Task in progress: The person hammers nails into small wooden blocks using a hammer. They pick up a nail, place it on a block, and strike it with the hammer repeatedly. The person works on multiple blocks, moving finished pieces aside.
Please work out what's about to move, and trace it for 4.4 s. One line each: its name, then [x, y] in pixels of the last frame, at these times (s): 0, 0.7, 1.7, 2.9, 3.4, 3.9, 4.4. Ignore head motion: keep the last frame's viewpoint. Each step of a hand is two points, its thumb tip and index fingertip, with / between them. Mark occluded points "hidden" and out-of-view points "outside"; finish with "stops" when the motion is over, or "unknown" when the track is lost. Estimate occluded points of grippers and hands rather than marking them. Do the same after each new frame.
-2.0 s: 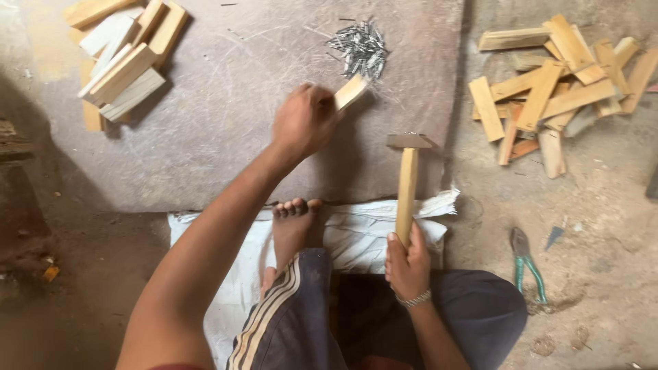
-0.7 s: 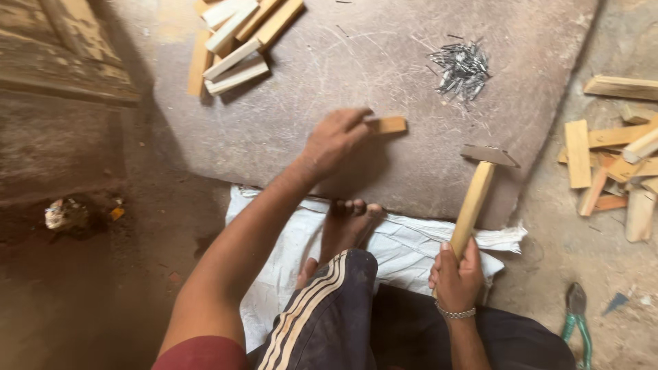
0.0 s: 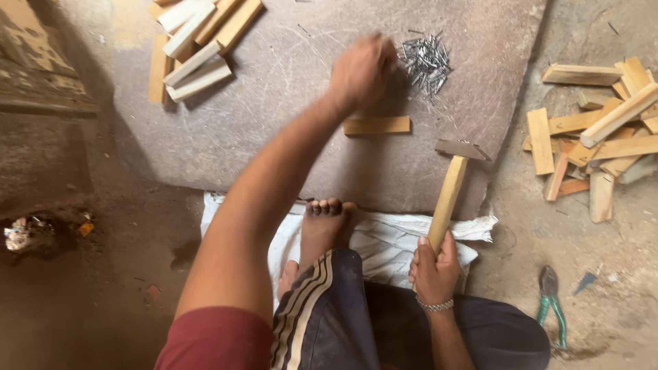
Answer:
hammer with wooden handle: [448, 193] [432, 177] [440, 196] [494, 169] [439, 185] [455, 198] [456, 196]
orange-brown wooden block: [377, 125] [377, 125] [365, 120] [362, 119] [358, 129] [349, 133] [375, 126]
left hand: [391, 58]/[385, 60] [374, 130]/[376, 129] [391, 115]/[396, 110] [385, 123]/[384, 74] [384, 130]/[391, 102] [345, 135]/[328, 103] [381, 82]/[378, 87]
right hand: [421, 238]/[429, 222] [415, 224]/[438, 205] [419, 243]/[434, 220] [449, 233]/[478, 213] [419, 234]/[442, 212] [433, 241]/[447, 221] [430, 238]/[441, 221]

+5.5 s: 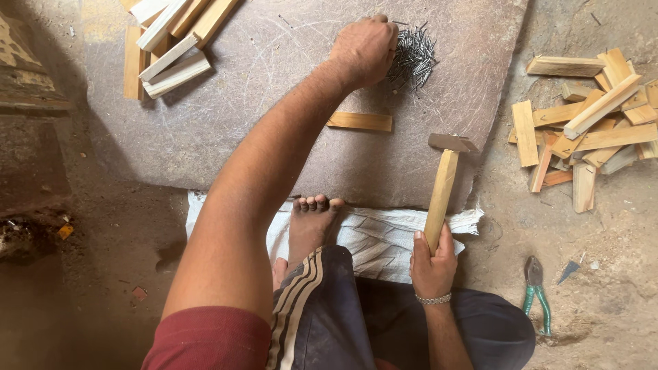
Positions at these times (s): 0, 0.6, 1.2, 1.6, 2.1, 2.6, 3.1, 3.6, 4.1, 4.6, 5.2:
hammer with wooden handle: [442, 190] [430, 182] [426, 190] [425, 189] [436, 163] [480, 182] [428, 197] [429, 190] [437, 187] stops
orange-brown wooden block: [360, 121] [360, 121] [349, 115] [348, 114] [346, 113] [353, 112] [352, 120] [422, 120] [506, 121] [611, 123] [611, 123]
cream wooden block: [177, 75] [177, 75] [177, 75] [177, 75] [177, 75] [177, 75] [177, 75] [177, 75] [189, 49] [371, 130] [363, 133]
left hand: [386, 37]/[380, 46] [374, 106]/[381, 90] [379, 107]/[381, 104] [378, 106]/[380, 103] [379, 114]/[372, 72] [370, 112]/[368, 70] [347, 129]/[351, 111] [490, 136]/[501, 88] [191, 57]/[188, 55] [365, 124]/[373, 120] [394, 83]/[387, 82]
right hand: [417, 232]/[428, 214] [411, 226]/[432, 207] [407, 236]/[423, 213] [408, 235]/[422, 213] [414, 222]/[443, 196] [433, 220]/[453, 212] [411, 243]/[424, 224] [404, 233]/[414, 214] [410, 230]/[413, 218] [414, 234]/[414, 231] [412, 232]/[413, 225]

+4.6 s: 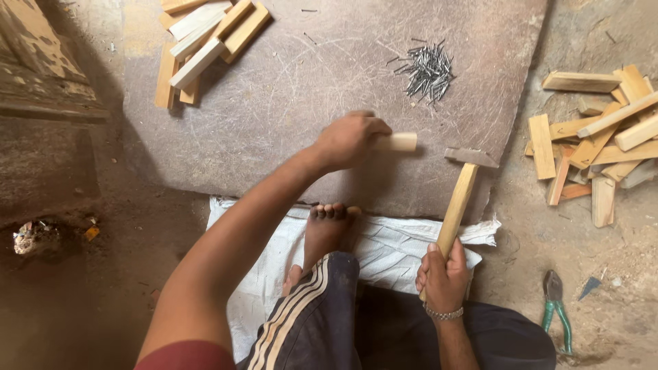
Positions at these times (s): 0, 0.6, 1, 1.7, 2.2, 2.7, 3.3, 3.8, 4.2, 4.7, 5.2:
hammer with wooden handle: [458, 203] [454, 201] [454, 203] [438, 205] [437, 203] [437, 205] [440, 199] [439, 198] [438, 195] [436, 194] [419, 176]
cream wooden block: [387, 142] [378, 144] [378, 144] [367, 139] [366, 136] [376, 132] [376, 132] [368, 136] [367, 135] stops
left hand: [380, 136]/[388, 131] [408, 95]/[401, 94] [399, 96]/[394, 94] [393, 135]/[398, 131] [393, 130]/[397, 128] [397, 92]/[396, 94] [387, 124]/[393, 121] [397, 138]/[401, 139] [395, 126]/[400, 123] [396, 131]/[399, 127] [396, 133]/[390, 88]
right hand: [430, 243]/[430, 241] [428, 242]/[429, 235] [428, 245]/[434, 229] [418, 252]/[433, 230] [418, 248]/[433, 226] [418, 248]/[434, 226] [421, 244]/[432, 223] [420, 243]/[432, 222] [418, 239]/[430, 219] [417, 237]/[430, 216] [409, 223]/[431, 200]

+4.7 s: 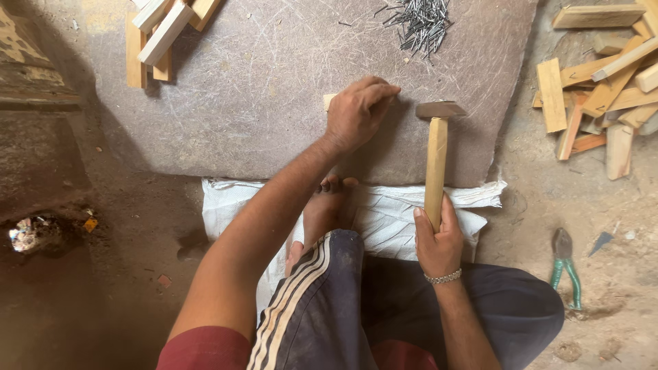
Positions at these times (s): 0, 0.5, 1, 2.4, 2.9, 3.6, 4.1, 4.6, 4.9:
hammer with wooden handle: [436, 162] [416, 144] [418, 143] [454, 176] [454, 174] [446, 172] [443, 175] [443, 174] [443, 169]
cream wooden block: [357, 102] [358, 99] [362, 96] [376, 97] [376, 97] [376, 97] [366, 96] stops
left hand: [391, 96]/[395, 91] [392, 98]/[382, 48] [376, 101]/[377, 50] [399, 50]/[397, 57] [384, 39]/[384, 48] [374, 105]/[384, 100] [390, 89]/[399, 83] [393, 85]/[398, 83] [398, 94]/[401, 88]
right hand: [416, 209]/[430, 186] [407, 195]/[430, 169] [413, 198]/[436, 173] [432, 219]/[449, 201] [432, 217]/[451, 198] [427, 221]/[442, 198] [424, 222]/[440, 198] [425, 219]/[440, 197] [429, 219]/[448, 195]

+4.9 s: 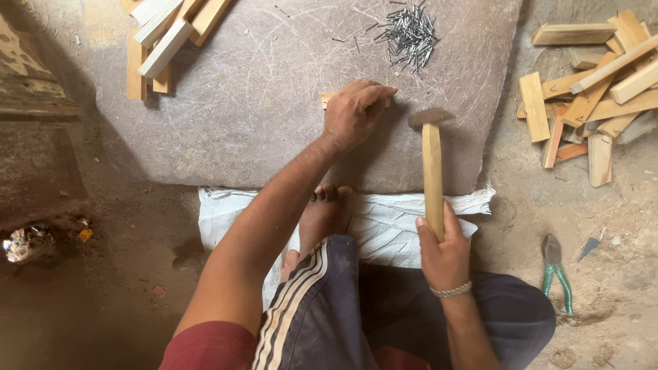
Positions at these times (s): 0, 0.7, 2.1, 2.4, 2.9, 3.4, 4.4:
hammer with wooden handle: [433, 170] [491, 153] [445, 170] [446, 167] [452, 169] [447, 169] [407, 168]
cream wooden block: [356, 101] [355, 97] [571, 127] stops
golden wooden block: [210, 18] [210, 18] outside outside [378, 93] [364, 118] [364, 118]
left hand: [387, 97]/[390, 92] [378, 98]/[373, 54] [207, 7]/[211, 8] outside [365, 94]/[381, 104] [371, 79]/[366, 85] [366, 101]/[370, 92]
right hand: [420, 218]/[438, 195] [443, 213]/[480, 191] [419, 216]/[429, 199] [419, 213]/[428, 197] [423, 210]/[422, 210] [420, 212]/[420, 209] [396, 213]/[416, 190]

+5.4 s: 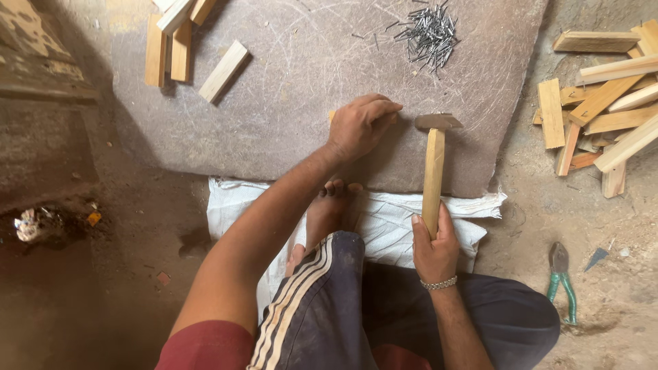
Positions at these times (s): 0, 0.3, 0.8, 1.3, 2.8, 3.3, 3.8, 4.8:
hammer with wooden handle: [433, 173] [446, 170] [488, 171] [446, 184] [435, 206] [478, 177] [457, 174] [468, 155]
golden wooden block: [363, 117] [362, 115] [366, 115] [363, 118] [381, 138] [381, 138] [387, 108] [383, 103]
left hand: [394, 114]/[397, 109] [394, 118]/[393, 81] [391, 131]/[392, 71] [386, 107]/[384, 73] [408, 85]/[398, 88] [418, 115]/[421, 108] [414, 108]/[418, 102] [414, 110]/[416, 75]
right hand: [414, 215]/[429, 194] [426, 223]/[453, 198] [446, 231]/[482, 208] [429, 229]/[451, 206] [414, 198]/[431, 187] [457, 217]/[479, 201] [435, 216]/[446, 198] [448, 212]/[476, 187]

